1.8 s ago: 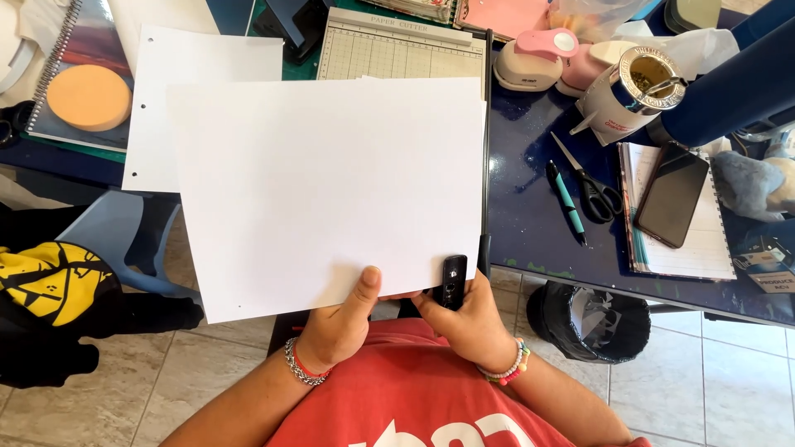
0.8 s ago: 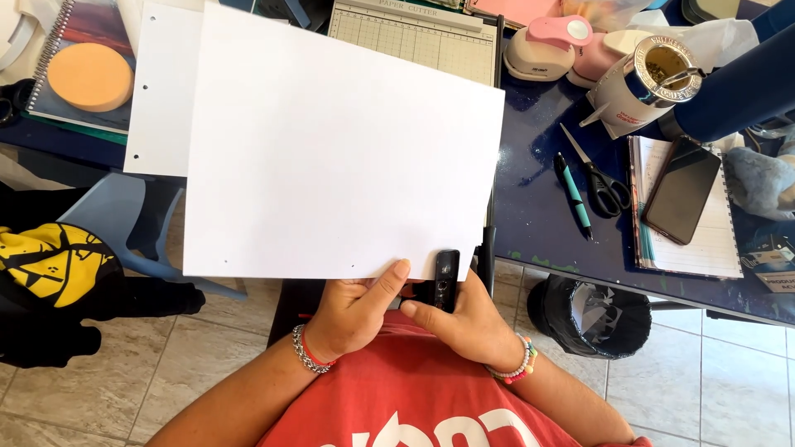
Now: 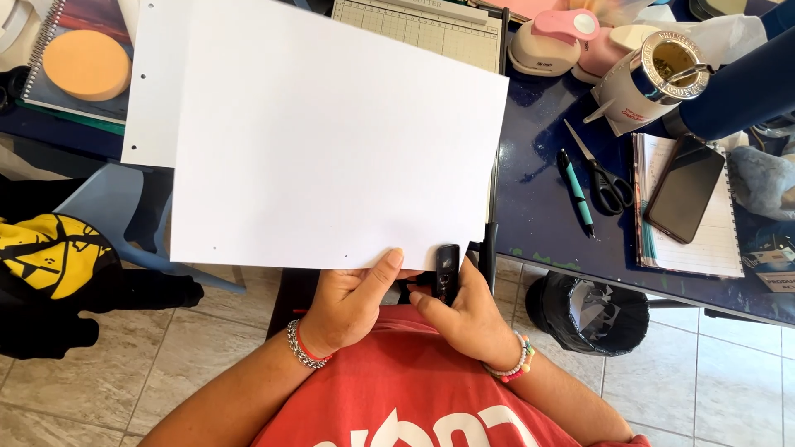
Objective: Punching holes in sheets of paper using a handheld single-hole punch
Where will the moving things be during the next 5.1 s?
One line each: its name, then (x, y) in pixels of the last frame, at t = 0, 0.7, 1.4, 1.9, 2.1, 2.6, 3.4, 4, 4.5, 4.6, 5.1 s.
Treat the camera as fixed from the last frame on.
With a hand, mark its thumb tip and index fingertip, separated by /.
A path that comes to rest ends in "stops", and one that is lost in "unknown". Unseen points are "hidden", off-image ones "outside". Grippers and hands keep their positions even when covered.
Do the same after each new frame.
black handheld hole punch: (446, 274) (443, 270) (441, 270) (439, 270) (440, 270) (449, 265) (450, 256) (416, 265) (424, 259) stops
white paper sheet: (335, 144) (333, 152) (334, 161) (334, 162) (335, 162) (340, 166) (319, 107) (393, 139) (402, 155) (403, 154) (388, 158)
left hand: (399, 261)/(416, 247) (397, 259)/(414, 244) (398, 258)/(412, 237) (401, 261)/(412, 239) (402, 262)/(412, 240) (350, 271)/(362, 250) (283, 218)/(335, 208) (349, 223)/(380, 250) (371, 242)/(393, 230) (372, 244)/(397, 231) (370, 253)/(394, 252)
right hand: (405, 293)/(418, 275) (402, 277)/(412, 273) (405, 279)/(413, 276) (408, 277)/(420, 278) (410, 277)/(421, 280) (422, 275)/(437, 277) (415, 279)/(411, 257) (389, 286)/(386, 266) (381, 273)/(389, 275) (385, 275)/(390, 275) (391, 275)/(394, 277)

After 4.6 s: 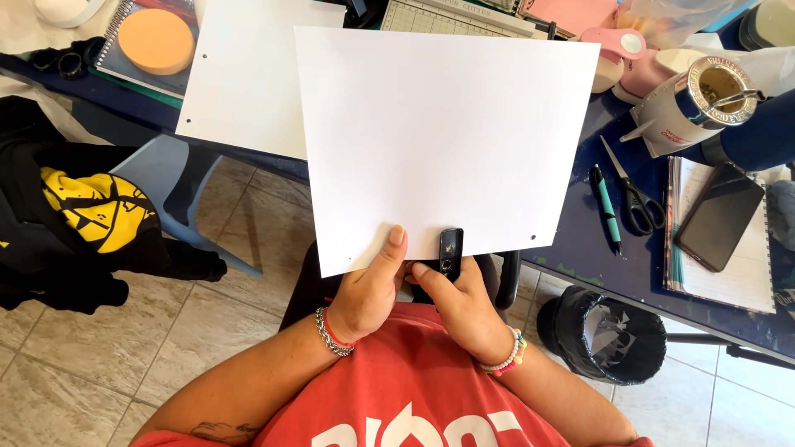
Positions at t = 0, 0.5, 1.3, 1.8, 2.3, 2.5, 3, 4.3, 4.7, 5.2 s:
black handheld hole punch: (451, 253) (446, 252) (445, 255) (435, 263) (500, 262) (492, 249) (408, 289) (433, 277) (429, 274) (433, 281)
white paper sheet: (441, 149) (426, 152) (417, 155) (396, 123) (408, 170) (389, 152) (392, 138) (345, 93) (395, 105) (398, 109)
left hand: (401, 233)/(426, 223) (399, 241)/(421, 243) (410, 238)/(428, 222) (377, 221)/(390, 193) (273, 227)/(340, 187) (324, 201)/(347, 170) (349, 194)/(364, 163) (296, 176)/(298, 144) (319, 186)/(331, 162) (324, 187)/(332, 161)
right hand: (410, 264)/(413, 266) (414, 266)/(416, 269) (409, 272)/(418, 263) (405, 280)/(411, 255) (473, 278)/(481, 217) (469, 269)/(472, 225) (390, 319)/(387, 291) (415, 295)/(425, 248) (424, 290)/(429, 248) (426, 295)/(459, 287)

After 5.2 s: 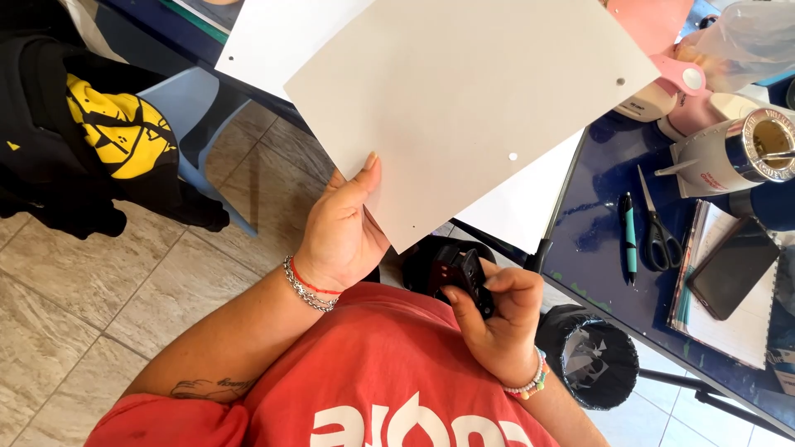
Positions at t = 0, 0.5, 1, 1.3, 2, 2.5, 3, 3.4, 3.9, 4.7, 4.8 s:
black handheld hole punch: (465, 277) (453, 280) (442, 293) (441, 287) (444, 275) (446, 274) (445, 274) (446, 273) (444, 272) (455, 316) (456, 315)
white paper sheet: (470, 93) (444, 104) (432, 119) (450, 134) (478, 146) (478, 147) (473, 143) (474, 144) (466, 136) (461, 113) (456, 117)
left hand: (374, 158)/(386, 133) (388, 168)/(401, 138) (406, 178)/(429, 166) (415, 190)/(438, 171) (441, 193)/(452, 204) (443, 197)/(456, 205) (440, 200)/(456, 208) (440, 207)/(459, 206) (432, 198)/(452, 199) (414, 197)/(433, 169) (415, 200)/(432, 170)
right hand: (454, 289)/(493, 288) (463, 282)/(445, 257) (429, 323)/(421, 271) (424, 304)/(423, 269) (426, 287)/(433, 274) (431, 287)/(439, 281) (433, 284)/(443, 281) (423, 271)/(435, 276) (429, 274)/(440, 271) (437, 307)/(441, 286) (435, 307)/(440, 285)

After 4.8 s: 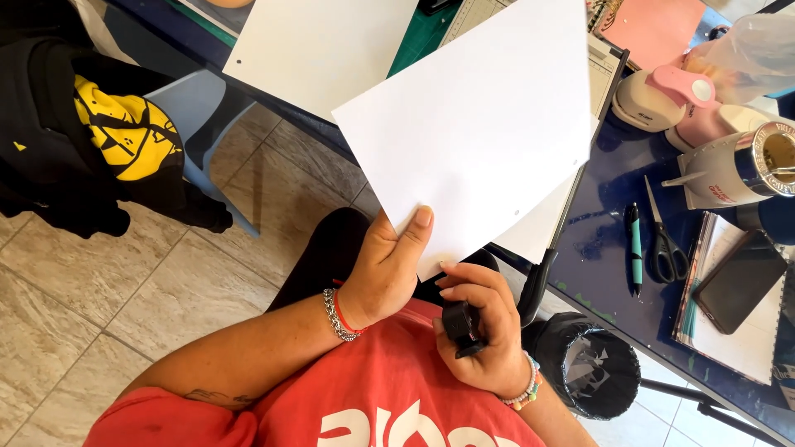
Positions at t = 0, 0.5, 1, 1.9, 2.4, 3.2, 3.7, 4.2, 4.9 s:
black handheld hole punch: (462, 328) (466, 355) (472, 357) (474, 341) (497, 327) (561, 327) (505, 305) (492, 304) (507, 297)
white paper sheet: hidden hidden outside (332, 44) (537, 20) stops
white paper sheet: (543, 223) (543, 223) (543, 223) (543, 223) (543, 223) (566, 223) (485, 124) (503, 164) (512, 173)
left hand: (424, 211)/(442, 181) (425, 207)/(439, 178) (245, 29)/(232, 1) outside (436, 184)/(469, 129) (398, 193)/(438, 212) (440, 205)/(483, 199) (443, 228)/(485, 227) (440, 239)/(480, 238)
right hand: (441, 318)/(447, 297) (440, 332)/(449, 316) (460, 359)/(452, 318) (470, 334)/(453, 313) (468, 320)/(468, 292) (540, 344)/(541, 274) (471, 330)/(480, 275) (456, 315)/(464, 286) (470, 298)/(478, 271)

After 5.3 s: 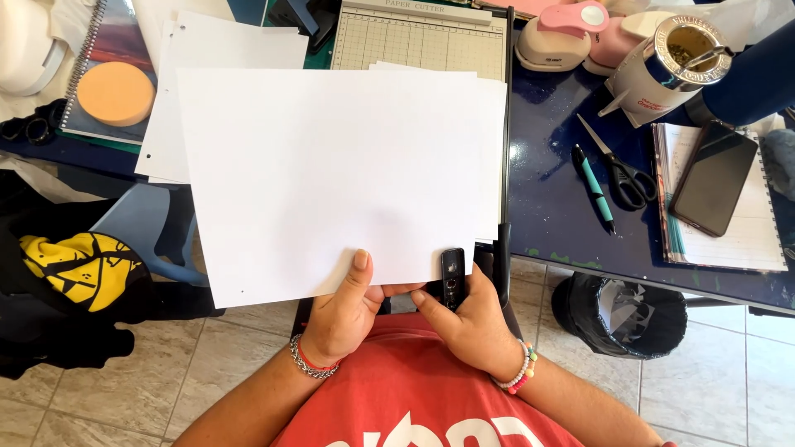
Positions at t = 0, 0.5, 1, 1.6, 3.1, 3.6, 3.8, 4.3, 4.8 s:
black handheld hole punch: (452, 277) (453, 275) (459, 269) (456, 278) (434, 285) (432, 287) (431, 289) (432, 289) (439, 289)
white paper sheet: (332, 181) (328, 185) (331, 212) (316, 208) (383, 198) stops
left hand: (363, 252)/(407, 236) (364, 254)/(407, 238) (277, 292)/(299, 262) (254, 293)/(256, 242) (338, 280)/(352, 254) (333, 280)/(350, 260) (334, 279)/(351, 262) (336, 280)/(356, 270) (337, 298)/(353, 294)
right hand: (419, 291)/(428, 273) (416, 286)/(430, 274) (433, 278)/(442, 283) (423, 289)/(431, 281) (416, 305)/(430, 302) (412, 308)/(428, 303) (412, 310)/(428, 304) (421, 305)/(434, 310) (421, 301)/(431, 308)

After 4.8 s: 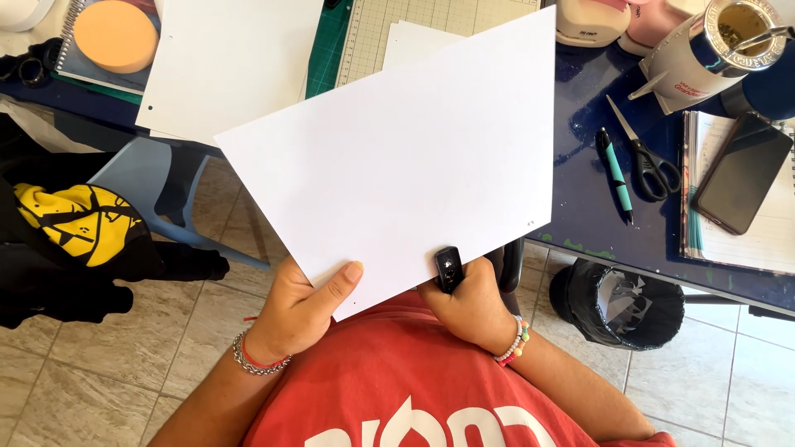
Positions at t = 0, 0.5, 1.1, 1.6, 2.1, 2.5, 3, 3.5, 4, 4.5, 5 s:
black handheld hole punch: (448, 268) (425, 280) (412, 283) (410, 282) (412, 284) (415, 285) (414, 279) (410, 280) (408, 285) stops
white paper sheet: (404, 168) (383, 146) (418, 148) (409, 151) (409, 153) (413, 155) (402, 146) (400, 149) (425, 157) stops
left hand: (345, 270)/(362, 267) (365, 244)/(384, 241) (399, 227)/(417, 227) (398, 220)/(418, 225) (399, 224)/(420, 219) (407, 236)/(426, 234) (388, 235)/(409, 229) (392, 230)/(414, 225) (400, 233)/(423, 250) (398, 237)/(421, 259) (402, 231)/(425, 257)
right hand: (429, 279)/(439, 286) (403, 294)/(417, 277) (392, 306)/(411, 295) (391, 302)/(411, 294) (392, 296)/(411, 293) (396, 287)/(411, 290) (393, 301)/(415, 290) stops

